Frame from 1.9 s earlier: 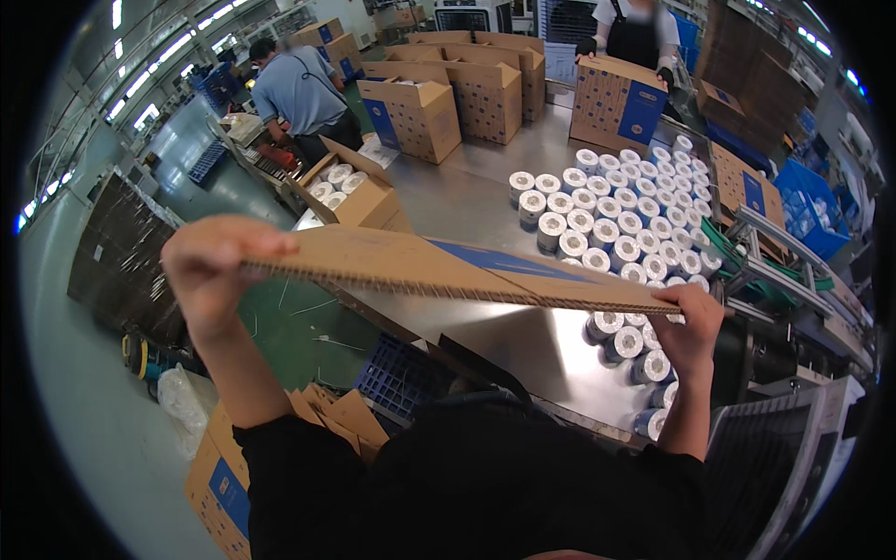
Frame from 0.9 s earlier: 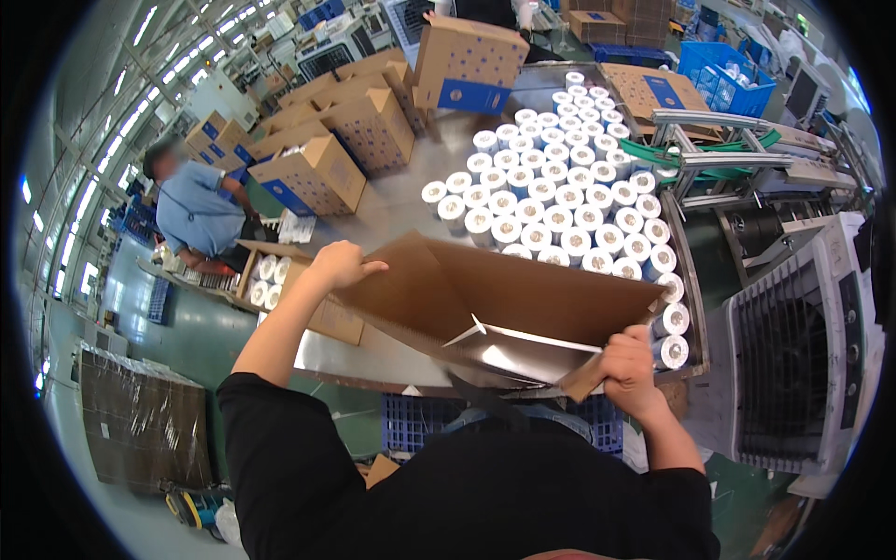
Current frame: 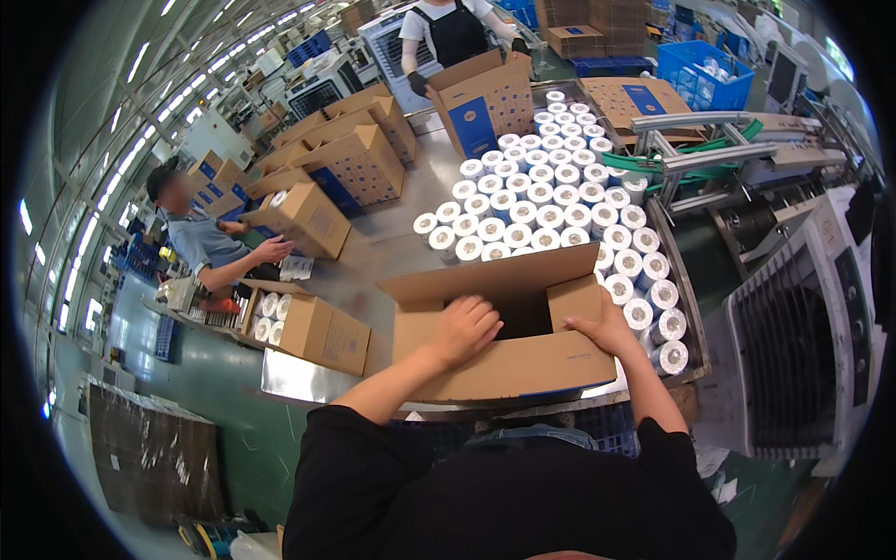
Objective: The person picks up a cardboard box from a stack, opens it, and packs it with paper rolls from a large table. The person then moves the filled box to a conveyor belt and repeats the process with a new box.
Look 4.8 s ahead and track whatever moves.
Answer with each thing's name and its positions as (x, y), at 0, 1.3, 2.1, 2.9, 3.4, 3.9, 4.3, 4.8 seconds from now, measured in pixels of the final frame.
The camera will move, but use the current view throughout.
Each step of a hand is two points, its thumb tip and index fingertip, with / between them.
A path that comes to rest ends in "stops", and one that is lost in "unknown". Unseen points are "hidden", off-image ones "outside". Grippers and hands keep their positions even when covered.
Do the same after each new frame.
brown cardboard box with blue print: (501, 329) (514, 346) (512, 349) (461, 372) (469, 384) stops
pair of wrapped paper rolls: hidden hidden hidden (485, 298) (485, 298) (480, 285) (390, 284) (421, 379)
pair of wrapped paper rolls: hidden hidden hidden (608, 317) (608, 317) (614, 329) (619, 324) (457, 322)
left hand: (498, 321)/(489, 312) (424, 348)/(432, 348) (412, 338)/(407, 343) (457, 295)/(442, 299) (489, 309)/(491, 292) (480, 286)/(480, 276) (394, 259)/(399, 264) (421, 380)/(421, 376)
right hand: (570, 321)/(593, 282) (446, 355)/(455, 326) (624, 352)/(639, 339) (554, 384)/(556, 364) (605, 341)/(623, 331) (606, 343)/(629, 326) (615, 334)/(634, 320) (495, 357)/(485, 331)

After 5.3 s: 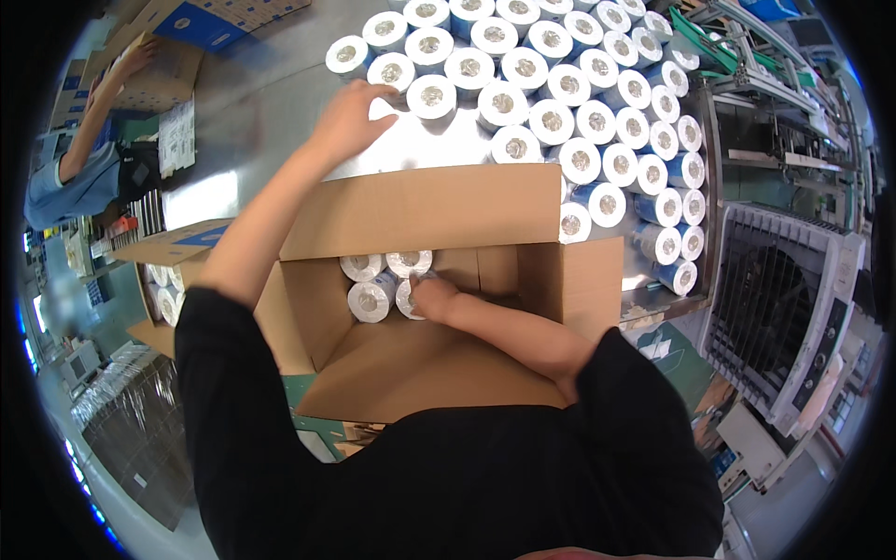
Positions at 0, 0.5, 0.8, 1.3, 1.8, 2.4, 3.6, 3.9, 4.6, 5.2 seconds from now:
pair of wrapped paper rolls: (412, 85) (401, 89) (311, 91) (471, 276) (450, 273) (458, 276) (458, 276) (458, 276) (458, 276) hidden
pair of wrapped paper rolls: (589, 213) (589, 213) (598, 209) (647, 316) (494, 272) (507, 274) (507, 274) (507, 274) (507, 274) hidden
pair of wrapped paper rolls: hidden hidden hidden hidden (507, 130) (507, 130) (351, 290) stops
pair of wrapped paper rolls: hidden hidden hidden hidden (561, 177) (561, 177) (411, 302) (403, 286) stops
pair of wrapped paper rolls: hidden hidden hidden hidden hidden hidden (443, 68) (443, 68) (427, 60) (432, 284)
pair of wrapped paper rolls: hidden hidden hidden hidden (617, 175) (617, 175) (617, 175) (617, 175) (620, 187) (519, 294)
left hand: (400, 121)/(400, 93) (410, 91)/(392, 78) (275, 97)/(283, 83) (480, 287)/(481, 267) (460, 293)/(473, 278) (497, 157)/(509, 131) (353, 299)/(358, 292) (429, 97)/(426, 70) (402, 60)/(389, 45) (456, 297)/(458, 278)
right hand: (416, 309)/(415, 279) (599, 229)/(619, 214) (574, 223)/(598, 208) (660, 321)/(698, 282) (498, 300)/(502, 279) (550, 200)/(576, 175) (428, 316)/(415, 286) (459, 277)/(455, 248) (606, 183)/(642, 191) (573, 351)/(577, 300)

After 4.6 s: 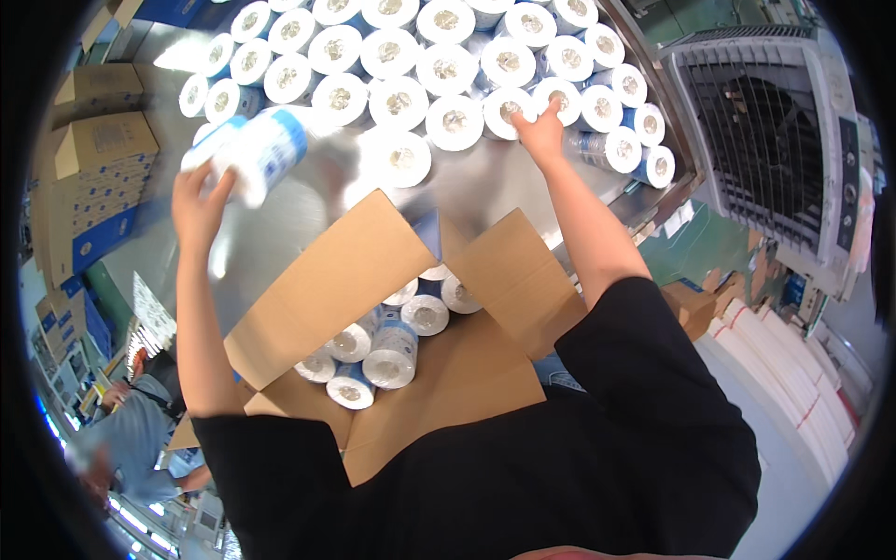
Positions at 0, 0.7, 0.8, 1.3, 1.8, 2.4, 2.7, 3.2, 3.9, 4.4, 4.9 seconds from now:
pair of wrapped paper rolls: (249, 151) (396, 331) (403, 322) (411, 330) (411, 330) (411, 330) (411, 330) (411, 330) (411, 330) hidden hidden
pair of wrapped paper rolls: (532, 108) (430, 359) (461, 355) (462, 303) (462, 303) (462, 303) (462, 303) (462, 303) (462, 303) hidden hidden
pair of wrapped paper rolls: hidden hidden hidden (377, 182) (393, 146) (351, 427) (319, 416) (326, 430) stops
pair of wrapped paper rolls: hidden (430, 162) (430, 162) (430, 162) (451, 120) (419, 422) (361, 394) (357, 386) stops
pair of wrapped paper rolls: hidden hidden hidden hidden hidden (261, 189) (261, 189) (299, 99) (234, 338) (407, 400) (404, 443)
pair of wrapped paper rolls: hidden hidden hidden (507, 78) (507, 78) (507, 78) (507, 78) (507, 78) (518, 87) (483, 385) (458, 316)
left hand: (228, 174)/(213, 167) (423, 330)/(414, 312) (418, 330)/(413, 311) (363, 190)/(366, 161) (399, 164)/(406, 144) (317, 425)/(309, 403) (334, 421)/(328, 406) (307, 125)/(297, 96) (221, 297)/(219, 270) (412, 369)/(408, 346) (377, 385)/(368, 350)
right hand: (513, 115)/(559, 97) (519, 382)/(477, 357) (498, 378)/(459, 347) (461, 266)/(462, 240) (461, 139)/(453, 98) (512, 398)/(458, 375) (389, 393)/(351, 361) (512, 132)/(534, 101) (520, 104)/(537, 72) (518, 395)/(475, 355) (479, 335)/(451, 297)

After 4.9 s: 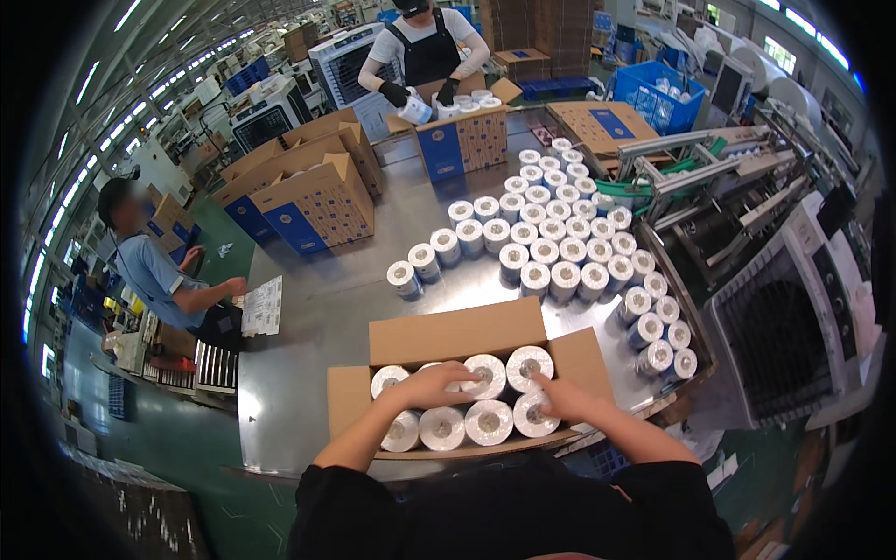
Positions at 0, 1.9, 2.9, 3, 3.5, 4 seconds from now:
brown cardboard box with blue print: hidden hidden outside outside (727, 432) (466, 420)
left hand: (465, 400)/(474, 378) (370, 317)/(359, 288) outside outside/(649, 556) (551, 379)/(548, 384) (386, 349)/(370, 323)
right hand: (541, 411)/(533, 380) (736, 547)/(742, 548) outside outside (745, 543)/(746, 535) (556, 385)/(575, 375)

